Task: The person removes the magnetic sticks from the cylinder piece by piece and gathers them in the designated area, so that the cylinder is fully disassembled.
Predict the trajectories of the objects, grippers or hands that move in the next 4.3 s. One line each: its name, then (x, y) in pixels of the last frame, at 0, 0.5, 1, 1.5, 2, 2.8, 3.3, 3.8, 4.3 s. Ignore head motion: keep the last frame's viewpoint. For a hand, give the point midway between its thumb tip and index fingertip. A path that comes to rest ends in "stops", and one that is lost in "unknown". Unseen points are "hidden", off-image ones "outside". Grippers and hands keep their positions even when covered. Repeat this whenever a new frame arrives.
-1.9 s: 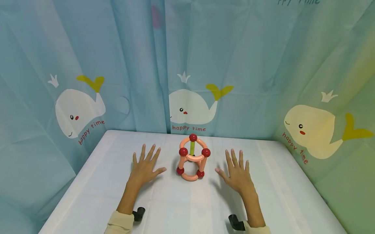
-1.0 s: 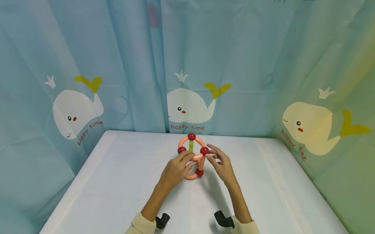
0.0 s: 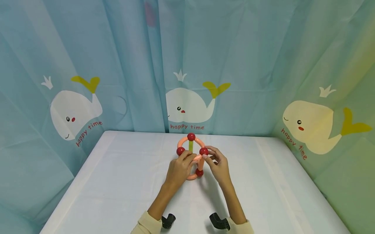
curved peach magnetic stick: (195, 159) (196, 162) (194, 165) hidden hidden (185, 162) (191, 168) (196, 170) (197, 171)
curved peach magnetic stick: (182, 141) (182, 141) (182, 141) (182, 141) (182, 141) (182, 141) (178, 148) (179, 156) (179, 156)
red magnetic ball: (180, 151) (180, 151) (180, 151) (180, 151) (184, 152) (183, 152) (187, 158) (191, 161) (191, 161)
straight peach magnetic stick: (180, 162) (180, 162) (180, 162) (180, 162) (180, 162) (180, 162) (184, 171) (188, 173) (189, 174)
left hand: (204, 158) (206, 165) (203, 166) (198, 167) (194, 153) (190, 153) (192, 159) (196, 164) (198, 164)
right hand: (211, 151) (211, 151) (211, 151) (211, 151) (212, 152) (203, 171) (204, 167) (205, 164) (209, 167)

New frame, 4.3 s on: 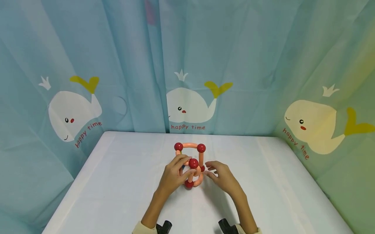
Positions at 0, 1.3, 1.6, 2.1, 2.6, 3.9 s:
curved peach magnetic stick: (199, 172) (202, 169) (202, 169) (203, 170) (204, 170) (226, 177)
right hand: (211, 168) (205, 169) (205, 169) (205, 170) (205, 170) (231, 170)

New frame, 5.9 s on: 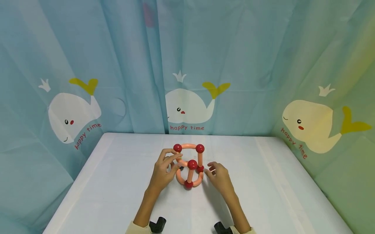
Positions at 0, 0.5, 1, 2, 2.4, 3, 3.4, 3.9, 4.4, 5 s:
curved peach magnetic stick: (181, 161) (182, 162) (183, 164) (185, 166) (185, 166) (185, 168) (183, 170) (178, 161) stops
left hand: (190, 160) (192, 164) (193, 167) (195, 168) (196, 167) (196, 168) (193, 172) (193, 172) (197, 178) (205, 174)
right hand: (214, 168) (208, 171) (208, 169) (208, 166) (208, 159) (202, 165) stops

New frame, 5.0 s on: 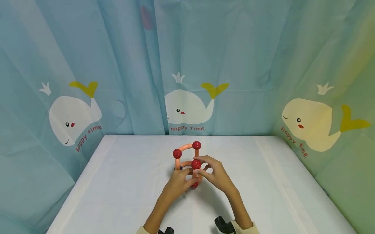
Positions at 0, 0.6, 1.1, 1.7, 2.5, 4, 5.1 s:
red magnetic ball: (196, 164) (195, 164) (196, 164) (195, 163) (209, 153) (207, 136) (204, 137)
right hand: (202, 166) (202, 164) (202, 165) (202, 164) (216, 153) (215, 136) (213, 138)

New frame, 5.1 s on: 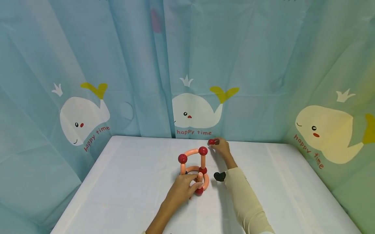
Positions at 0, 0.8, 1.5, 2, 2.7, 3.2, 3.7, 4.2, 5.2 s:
straight peach magnetic stick: (200, 180) (200, 180) (199, 181) (205, 181) (206, 181) (206, 182) (212, 174) (220, 173) (266, 183)
left hand: (209, 183) (209, 187) (207, 193) stops
right hand: (220, 143) (229, 137) (203, 180) (209, 184) (209, 186) (208, 187) (215, 178) (227, 173) (275, 182)

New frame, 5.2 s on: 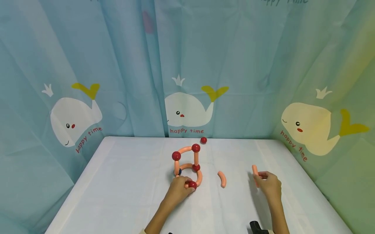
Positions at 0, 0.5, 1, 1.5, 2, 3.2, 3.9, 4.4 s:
curved peach magnetic stick: (177, 168) (177, 168) (177, 168) (177, 168) (177, 168) (177, 168) (184, 176) (191, 179)
straight peach magnetic stick: (256, 176) (266, 180) (265, 180) (265, 181) hidden (264, 182) stops
left hand: (201, 186) (201, 186) (201, 186) (201, 186) (201, 186) (180, 154) (187, 163) (192, 171)
right hand: (263, 175) (274, 182) (272, 182) (273, 182) (253, 167) (199, 177) (201, 173) (200, 171)

